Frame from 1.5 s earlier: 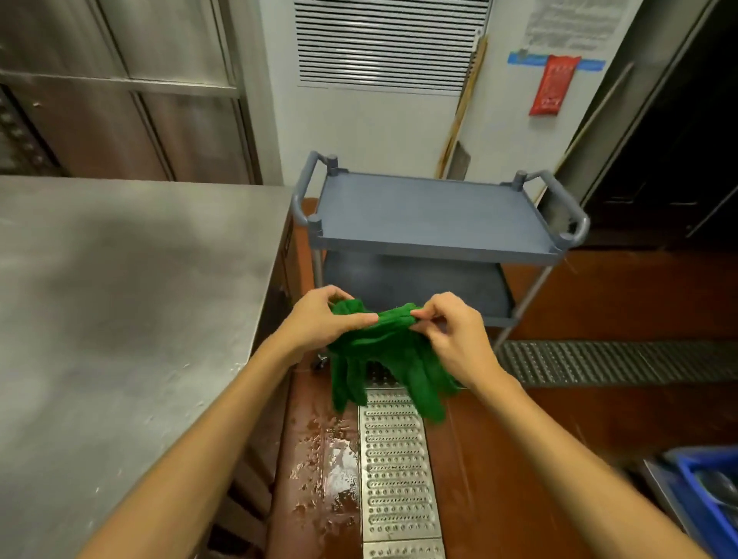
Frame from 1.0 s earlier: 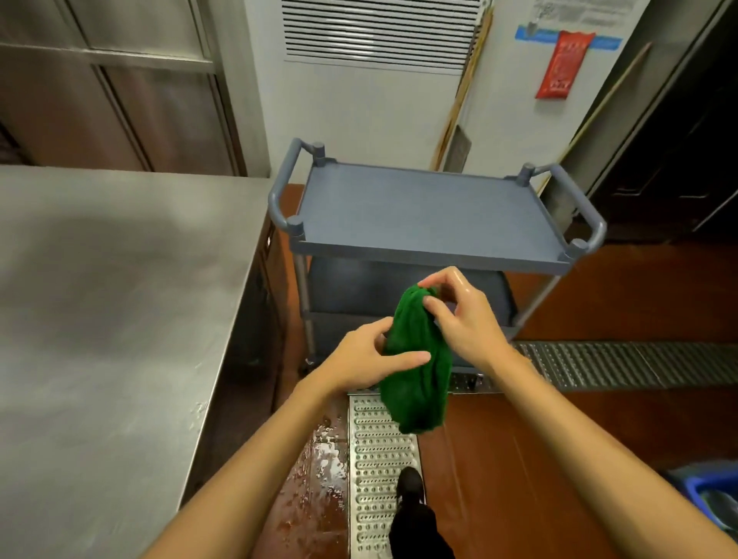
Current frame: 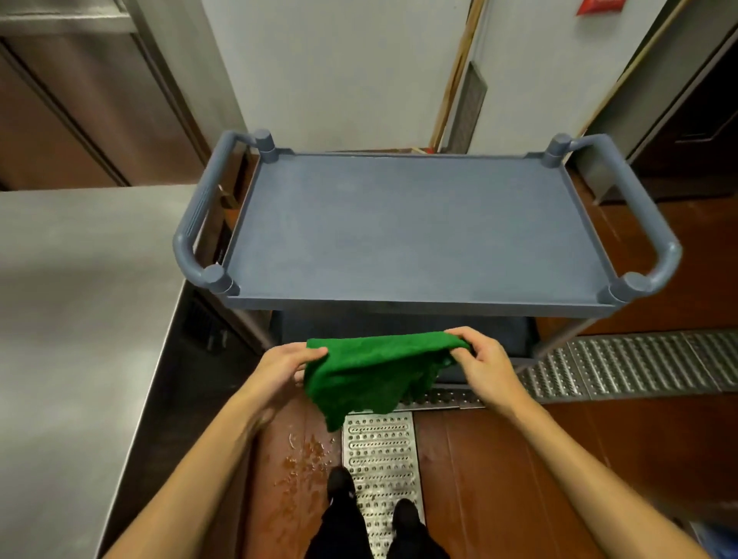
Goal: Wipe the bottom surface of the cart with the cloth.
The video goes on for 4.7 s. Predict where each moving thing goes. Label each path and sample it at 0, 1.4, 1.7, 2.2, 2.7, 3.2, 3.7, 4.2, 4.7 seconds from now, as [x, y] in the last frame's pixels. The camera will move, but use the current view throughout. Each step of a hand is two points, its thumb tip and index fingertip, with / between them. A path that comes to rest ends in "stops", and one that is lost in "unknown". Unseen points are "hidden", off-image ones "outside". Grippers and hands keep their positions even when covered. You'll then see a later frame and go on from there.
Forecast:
green cloth: [381, 369] [358, 322] [353, 243] [349, 268] [350, 280] [350, 306] [355, 335] [362, 343] [366, 326]
left hand: [328, 355]/[333, 351] [325, 286]/[325, 295] [308, 229]/[306, 226] [321, 285]/[323, 276] [318, 298]/[319, 289] [316, 326]/[317, 315] [319, 350]/[311, 352] [323, 335]/[320, 337] [354, 344]/[353, 327]
right hand: [454, 352]/[437, 341] [384, 285]/[381, 294] [378, 218]/[384, 208] [380, 279]/[375, 273] [382, 293]/[375, 287] [383, 321]/[378, 318] [391, 344]/[391, 345] [399, 331]/[395, 331] [384, 344]/[379, 317]

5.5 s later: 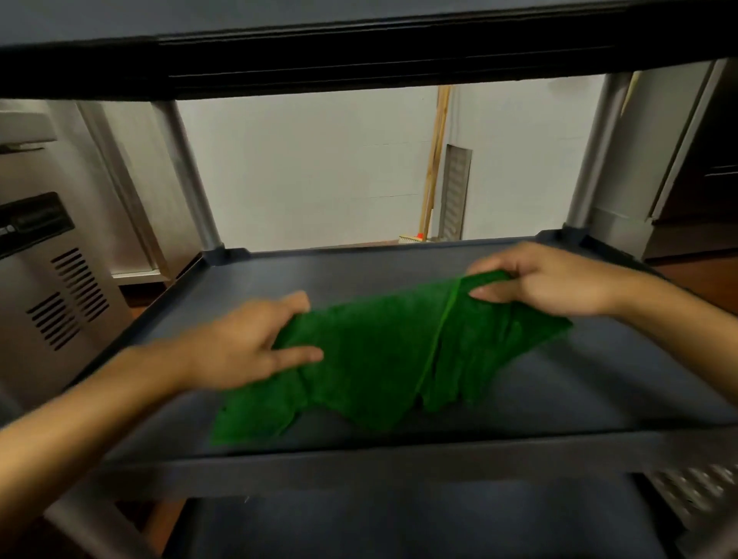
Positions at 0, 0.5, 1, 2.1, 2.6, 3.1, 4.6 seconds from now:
green cloth: [392, 352] [424, 204] [430, 260] [447, 358] [492, 402] [529, 238] [568, 327]
left hand: [323, 360]/[310, 336] [381, 211]/[372, 200] [390, 282]/[397, 279] [370, 392]/[387, 378] [402, 385]/[397, 399] [461, 219]/[470, 219] [478, 346]/[496, 331]
right hand: [471, 292]/[465, 305] [485, 192]/[470, 178] [483, 276]/[453, 262] [565, 375]/[498, 364] [610, 377]/[555, 379] [623, 195]/[580, 191] [702, 367]/[622, 332]

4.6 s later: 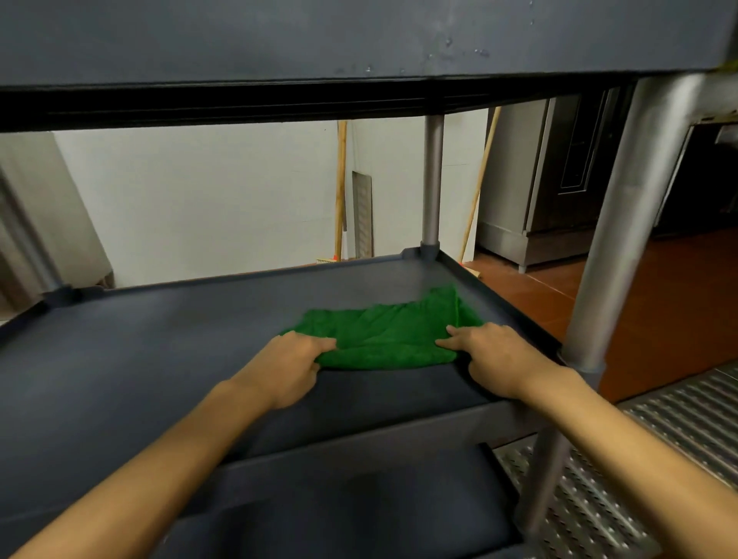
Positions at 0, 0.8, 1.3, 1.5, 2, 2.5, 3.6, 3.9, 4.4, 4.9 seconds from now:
green cloth: [386, 334] [267, 424] [5, 481] outside outside outside [221, 429] [147, 488] outside [208, 537]
left hand: [308, 362]/[332, 345] [147, 477]/[182, 468] outside outside outside outside outside outside outside outside
right hand: [482, 357]/[432, 334] [365, 416]/[326, 420] [108, 466]/[82, 486] outside outside outside [215, 443]/[235, 419] [142, 508]/[154, 482] outside outside/[217, 527]

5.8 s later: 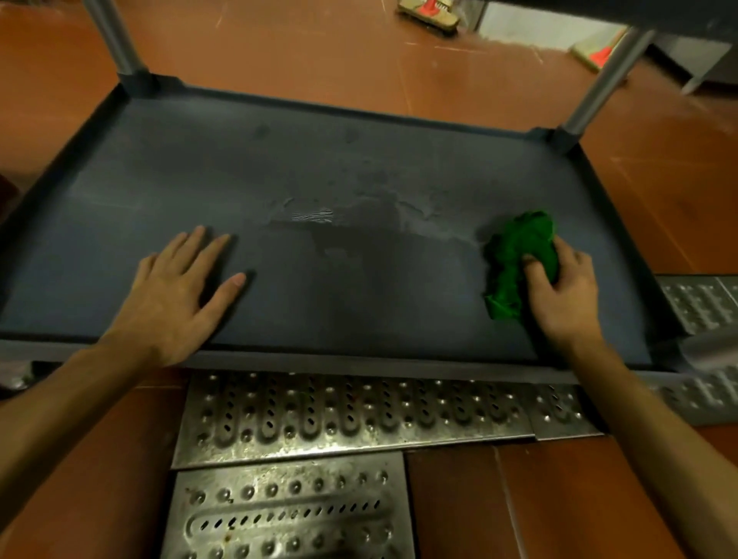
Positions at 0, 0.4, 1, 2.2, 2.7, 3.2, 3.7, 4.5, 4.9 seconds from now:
green cloth: [519, 259] [447, 219] [277, 223] [326, 254] [348, 182] [280, 153] [201, 208] [375, 315] [408, 318]
left hand: [234, 276]/[222, 238] [245, 283]/[227, 238] [206, 254]/[163, 208] [200, 255]/[172, 223] [197, 249]/[156, 214] [194, 246]/[154, 207] [169, 239]/[127, 211] [182, 248]/[167, 232] [215, 261]/[202, 233]
right hand: [528, 264]/[546, 240] [445, 217]/[471, 201] [285, 227]/[281, 213] [321, 301]/[326, 243] [342, 175]/[362, 150] [268, 144]/[286, 124] [200, 226]/[193, 205] [403, 354]/[377, 340] [430, 349]/[395, 328]

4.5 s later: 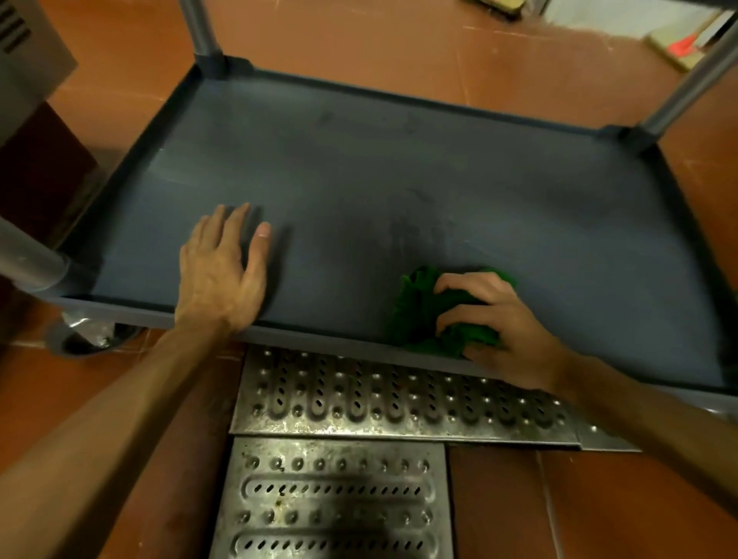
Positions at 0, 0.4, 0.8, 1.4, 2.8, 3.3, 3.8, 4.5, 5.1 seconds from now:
green cloth: [436, 309] [470, 314] [377, 307] [343, 242] [315, 270] [416, 188] [552, 190] [494, 143] [259, 124]
left hand: [260, 229]/[240, 211] [290, 244]/[273, 214] [283, 237]/[263, 209] [274, 240]/[264, 217] [281, 240]/[272, 211] [284, 247]/[273, 215] [362, 257]/[355, 229] [376, 258]/[356, 219] [326, 238]/[285, 199]
right hand: [462, 350]/[437, 334] [488, 348]/[458, 323] [383, 325]/[347, 304] [344, 262]/[330, 234] [309, 304]/[300, 264] [422, 195]/[421, 164] [571, 195]/[579, 166] [491, 142]/[524, 122] [265, 137]/[263, 109]

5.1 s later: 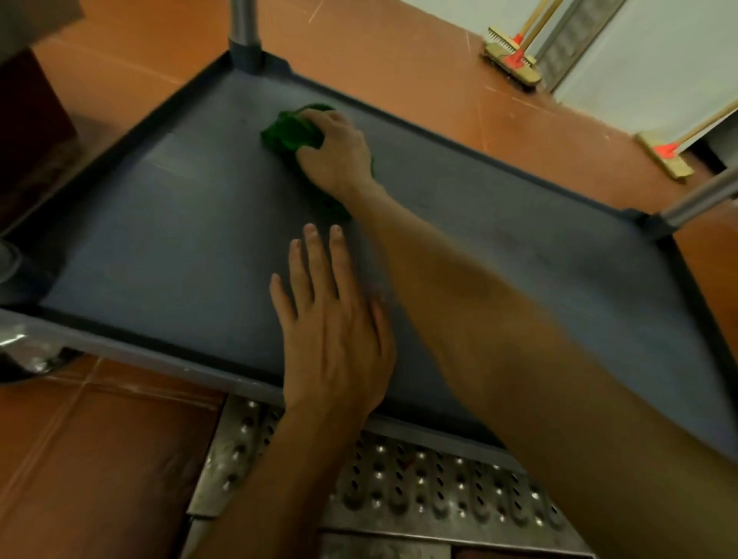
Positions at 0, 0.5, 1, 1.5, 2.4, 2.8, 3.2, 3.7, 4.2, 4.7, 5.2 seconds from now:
green cloth: [296, 135] [408, 331] [586, 335] [410, 301] [495, 266] [231, 293] [277, 329] [547, 268] [524, 227] [243, 176] [243, 318]
left hand: [372, 287]/[328, 231] [370, 271]/[336, 243] [381, 279]/[343, 251] [375, 273]/[338, 246] [201, 249]/[173, 218] [179, 238]/[148, 200] [162, 233]/[141, 206] [186, 250]/[162, 218] [204, 245]/[181, 207] [159, 227]/[62, 171] [153, 232]/[159, 219]
right hand: [301, 151]/[303, 120] [410, 355]/[401, 322] [594, 355]/[599, 321] [401, 320]/[412, 284] [513, 260]/[512, 244] [225, 311]/[227, 270] [289, 343]/[286, 301] [556, 274]/[566, 255] [530, 230]/[542, 226] [252, 184]/[246, 148] [265, 333]/[244, 292]

